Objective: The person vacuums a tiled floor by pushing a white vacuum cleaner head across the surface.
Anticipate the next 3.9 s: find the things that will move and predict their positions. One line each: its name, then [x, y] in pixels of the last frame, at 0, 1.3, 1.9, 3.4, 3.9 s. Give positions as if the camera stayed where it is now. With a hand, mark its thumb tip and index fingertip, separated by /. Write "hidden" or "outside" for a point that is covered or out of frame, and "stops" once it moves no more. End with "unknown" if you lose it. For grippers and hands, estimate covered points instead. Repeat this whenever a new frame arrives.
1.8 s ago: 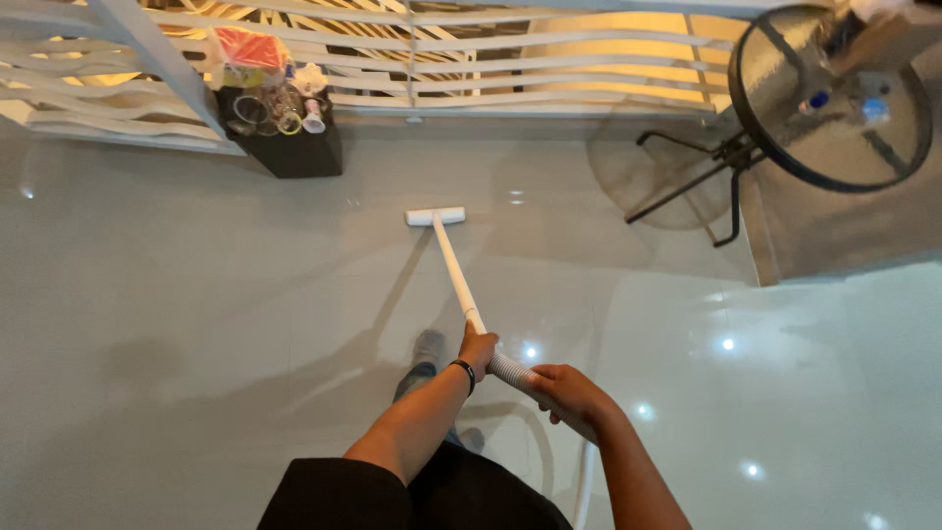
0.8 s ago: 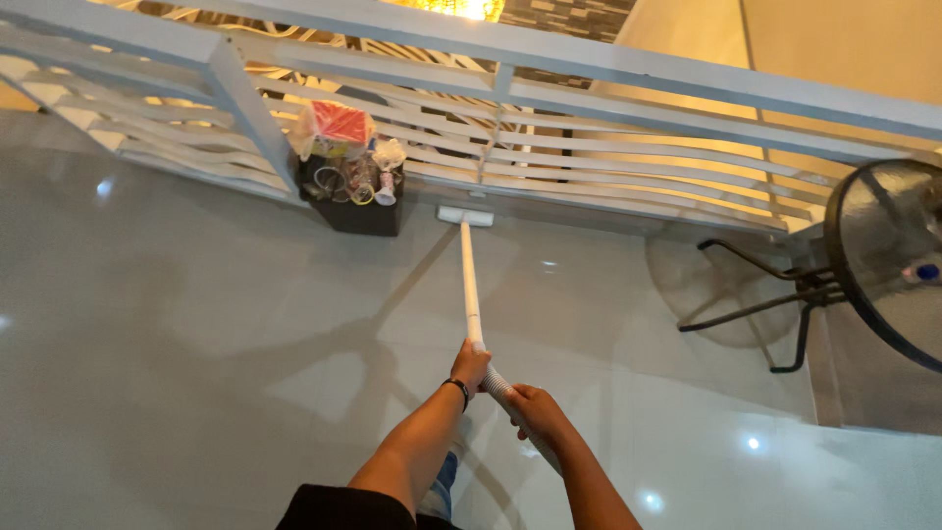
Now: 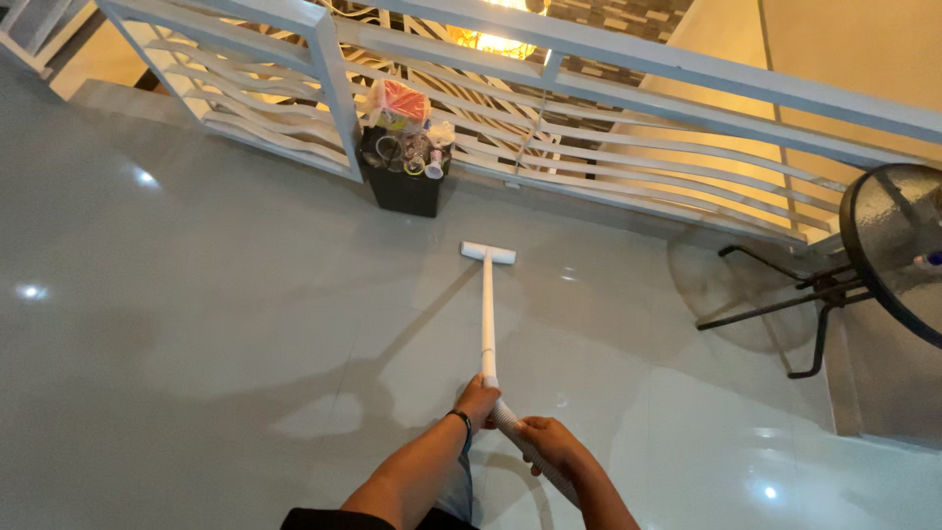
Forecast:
white vacuum cleaner wand with floor head: [487, 321] [477, 251] [483, 274] [489, 267] [526, 379]
left hand: [499, 389]/[496, 379] [477, 317]/[476, 306] [489, 342]/[488, 333] [491, 335]/[487, 325] [545, 473]/[524, 441]
right hand: [517, 422]/[513, 429] [487, 329]/[483, 342] [501, 363]/[495, 374] [496, 362]/[491, 370] [553, 525]/outside

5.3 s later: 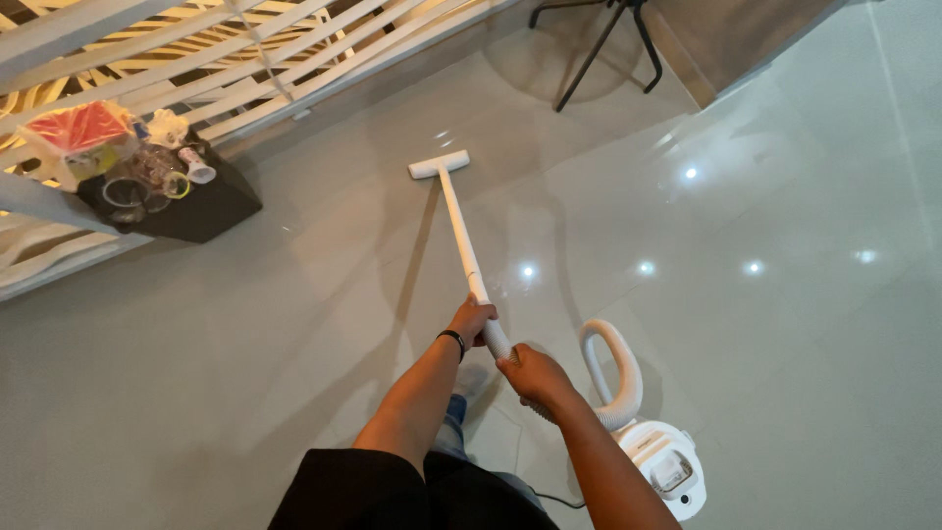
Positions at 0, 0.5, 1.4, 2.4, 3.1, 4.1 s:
white vacuum cleaner wand with floor head: [464, 243] [480, 264] [474, 269] [484, 256] [510, 293] [484, 271]
left hand: [497, 313]/[485, 299] [528, 335]/[510, 324] [528, 331]/[505, 318] [539, 324]/[508, 306] [566, 351]/[537, 336] [538, 333]/[514, 319]
right hand: [499, 359]/[510, 364] [540, 390]/[548, 387] [539, 387]/[545, 389] [553, 371]/[559, 372] [592, 405]/[592, 398] [558, 383]/[559, 377]

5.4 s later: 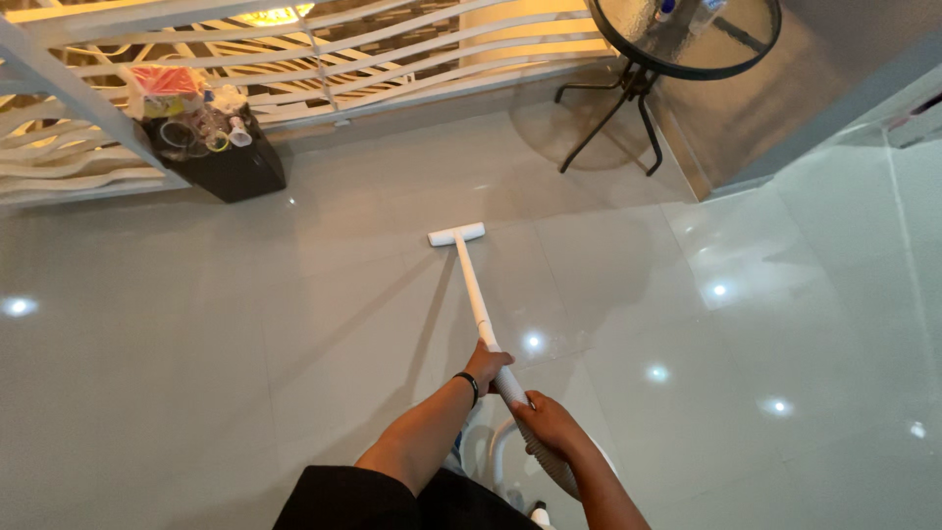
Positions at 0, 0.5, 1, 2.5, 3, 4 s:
white vacuum cleaner wand with floor head: [474, 293] [470, 308] [470, 322] [474, 257] [499, 278] [542, 329]
left hand: [513, 357]/[492, 342] [508, 377]/[490, 361] [507, 389]/[491, 377] [517, 330]/[499, 315] [544, 358]/[522, 338] [583, 413]/[549, 380]
right hand: [513, 401]/[518, 402] [508, 428]/[513, 426] [508, 444]/[513, 439] [515, 355]/[522, 363] [546, 389]/[551, 397] [587, 454]/[589, 464]

